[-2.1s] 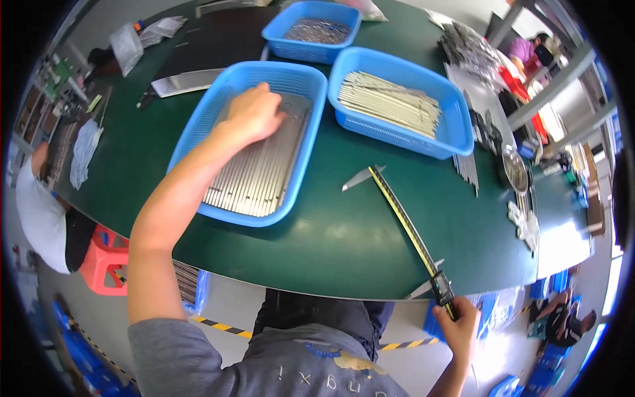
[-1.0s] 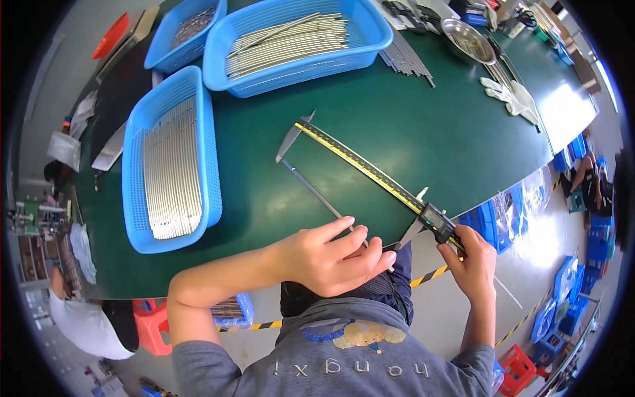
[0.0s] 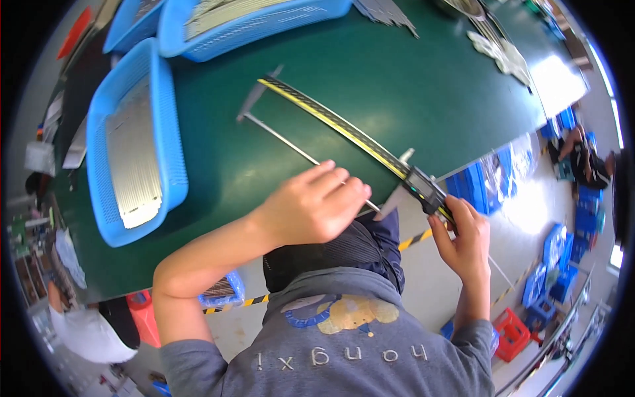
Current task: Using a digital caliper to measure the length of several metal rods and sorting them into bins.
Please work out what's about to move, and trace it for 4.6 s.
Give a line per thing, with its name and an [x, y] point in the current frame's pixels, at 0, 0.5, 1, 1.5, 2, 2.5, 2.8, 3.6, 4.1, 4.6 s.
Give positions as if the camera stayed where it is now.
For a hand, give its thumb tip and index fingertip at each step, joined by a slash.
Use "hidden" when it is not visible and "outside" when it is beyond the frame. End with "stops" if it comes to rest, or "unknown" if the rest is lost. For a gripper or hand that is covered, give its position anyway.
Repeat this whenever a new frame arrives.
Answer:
digital caliper: [361, 142] [353, 144] [348, 147] [347, 147] [357, 144] [353, 145] [349, 143] [347, 148] [368, 143] [352, 143]
thin metal rod: [312, 160] [306, 162] [303, 163] [303, 161] [305, 162] [307, 162] [304, 164] [303, 168] [379, 119] [376, 10]
left hand: [354, 200]/[354, 192] [343, 198]/[351, 191] [331, 196]/[346, 186] [333, 194]/[346, 184] unknown
right hand: [432, 217]/[444, 200] [420, 219]/[436, 206] [412, 220]/[430, 204] [414, 220]/[430, 202] [426, 220]/[442, 207] [420, 219]/[437, 206] [416, 217]/[435, 205] [408, 219]/[430, 203] [418, 188]/[439, 184] [411, 189]/[431, 183]

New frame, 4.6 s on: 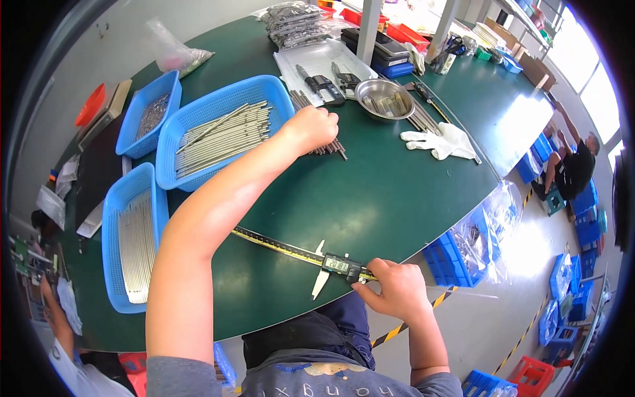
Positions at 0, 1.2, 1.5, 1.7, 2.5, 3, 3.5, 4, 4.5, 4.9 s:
digital caliper: [301, 254] [322, 234] [300, 242] [300, 246] [318, 242] [320, 246] [304, 252] [301, 252] [299, 251] [307, 246]
thin metal rod: hidden hidden [146, 252] [136, 250] [263, 276] [274, 272] [264, 272] [260, 272] [260, 271] [255, 267]
left hand: [321, 132]/[320, 131] [151, 209]/[150, 204] [134, 208]/[132, 201] [123, 213]/[118, 194] [300, 308]/[319, 309] [309, 305]/[316, 295] [297, 297]/[301, 292] [290, 297]/[297, 290] [286, 292]/[292, 284] [290, 298]/[297, 293]
right hand: [356, 285]/[376, 277] [380, 278]/[395, 267] [370, 281]/[386, 270] [369, 287]/[383, 274] [385, 288]/[396, 274] [386, 296]/[395, 281] [374, 302]/[385, 288] [364, 301]/[385, 290] [364, 301]/[380, 288] [375, 290]/[389, 280]

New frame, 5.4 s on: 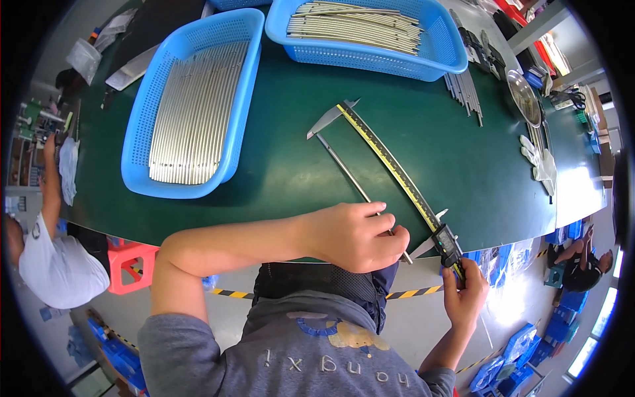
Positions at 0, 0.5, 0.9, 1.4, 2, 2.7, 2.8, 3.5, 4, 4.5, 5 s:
digital caliper: [407, 185] [409, 188] [400, 188] [394, 189] [387, 188] [392, 182] [394, 179] [388, 174] [392, 176] [393, 163] [412, 163]
thin metal rod: [367, 198] [364, 195] [356, 191] [352, 188] [352, 192] [350, 186] [356, 186] [364, 16] hidden hidden hidden
left hand: [387, 248]/[391, 241] [381, 241]/[386, 234] [372, 233]/[382, 229] [371, 231]/[377, 225] [356, 224]/[384, 207] [369, 225]/[382, 218] [377, 222]/[388, 217] [380, 26]/[367, 17] [356, 26]/[349, 14] outside [248, 58]/[252, 56]
right hand: [444, 270]/[458, 264] [445, 277]/[459, 266] [436, 276]/[452, 270] [429, 272]/[447, 269] [414, 275]/[440, 266] [431, 258]/[449, 259] [437, 254]/[454, 256] [433, 244]/[450, 243] [426, 237]/[443, 242] [431, 232]/[447, 236] [449, 236]/[464, 242]

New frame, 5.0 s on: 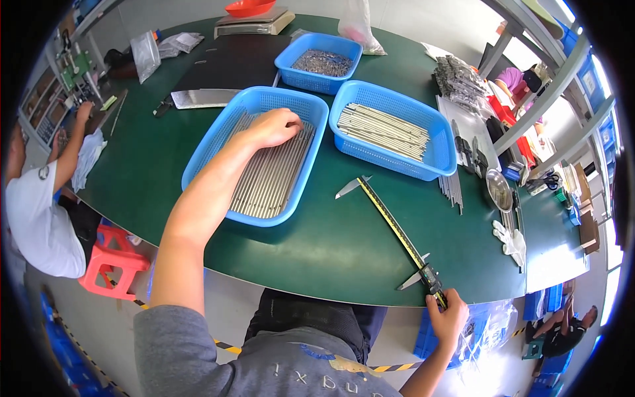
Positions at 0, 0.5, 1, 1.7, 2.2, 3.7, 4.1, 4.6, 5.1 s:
digital caliper: [404, 239] [408, 236] [402, 249] [403, 252] [395, 251] [385, 251] [386, 251] [388, 251] [389, 247]
thin metal rod: hidden [291, 156] [391, 249] [372, 253] [363, 243] [360, 243] [360, 245] [362, 243] [384, 124]
left hand: [297, 131]/[298, 129] [306, 125]/[307, 114] [398, 301]/[419, 298] [383, 298]/[397, 293] [375, 282]/[383, 278] [363, 269]/[378, 265] [362, 269]/[377, 265] [367, 266]/[378, 264] [408, 136]/[414, 132]
right hand: [430, 297]/[442, 302] [431, 293]/[442, 299] [423, 310]/[438, 306] [423, 315]/[439, 310] [422, 320]/[434, 311] [401, 321]/[421, 315] [403, 317]/[422, 314] [409, 313]/[426, 314] [418, 308]/[433, 310]

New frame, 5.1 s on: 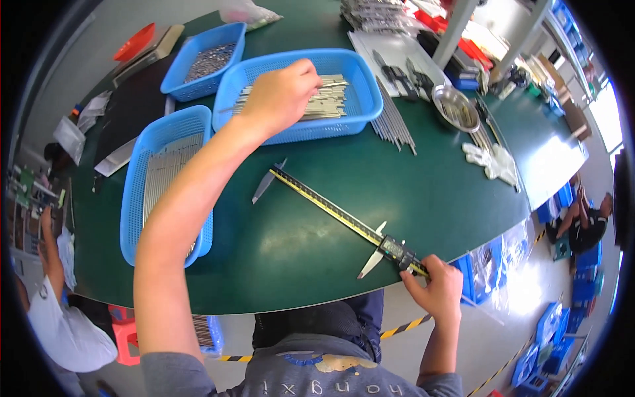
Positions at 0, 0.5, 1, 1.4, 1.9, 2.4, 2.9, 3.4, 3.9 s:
digital caliper: [347, 220] [361, 214] [363, 211] [364, 211] [362, 214] [361, 216] [362, 217] [354, 221] [348, 227]
thin metal rod: [278, 97] [293, 104] hidden hidden hidden hidden hidden hidden hidden
thin metal rod: hidden hidden hidden [184, 198] [180, 197] [320, 248] [313, 240] [309, 234] [304, 238]
left hand: [312, 96]/[317, 88] [305, 97]/[296, 103] [193, 148]/[194, 149] [181, 147]/[179, 143] [179, 153]/[178, 134] [354, 294]/[363, 285] [346, 279]/[352, 270] [332, 269]/[342, 262] [330, 266]/[334, 262]
right hand: [404, 274]/[423, 271] [413, 269]/[431, 266] [417, 267]/[435, 265] [418, 265]/[435, 267] [413, 266]/[433, 267] [412, 274]/[430, 272] [413, 275]/[431, 273] [409, 286]/[423, 276] [401, 291]/[417, 284]

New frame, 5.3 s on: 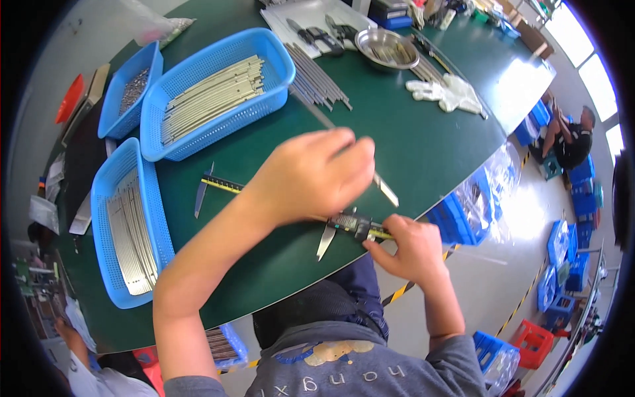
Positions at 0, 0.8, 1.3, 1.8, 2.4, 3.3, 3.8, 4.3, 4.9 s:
digital caliper: [322, 216] [302, 205] [306, 208] [292, 212] [315, 222] [308, 198] [320, 190] stops
thin metal rod: [344, 144] [324, 80] hidden hidden hidden hidden hidden hidden hidden
thin metal rod: hidden hidden hidden hidden hidden hidden hidden [150, 231] [132, 229]
white glove: [446, 94] [446, 94] [446, 94] [446, 94] [461, 97] [438, 96] stops
left hand: [343, 171]/[356, 158] [323, 91]/[321, 92] [331, 113]/[323, 104] [343, 106]/[348, 101] [436, 101]/[436, 98] [126, 172]/[128, 171] [130, 194]/[132, 189] [125, 197]/[127, 189] [114, 183]/[111, 172]
right hand: [367, 243]/[389, 233] [369, 237]/[391, 231] [364, 238]/[388, 232] [355, 244]/[380, 238] [350, 245]/[375, 239] [382, 231]/[399, 222] [388, 228]/[407, 221] stops

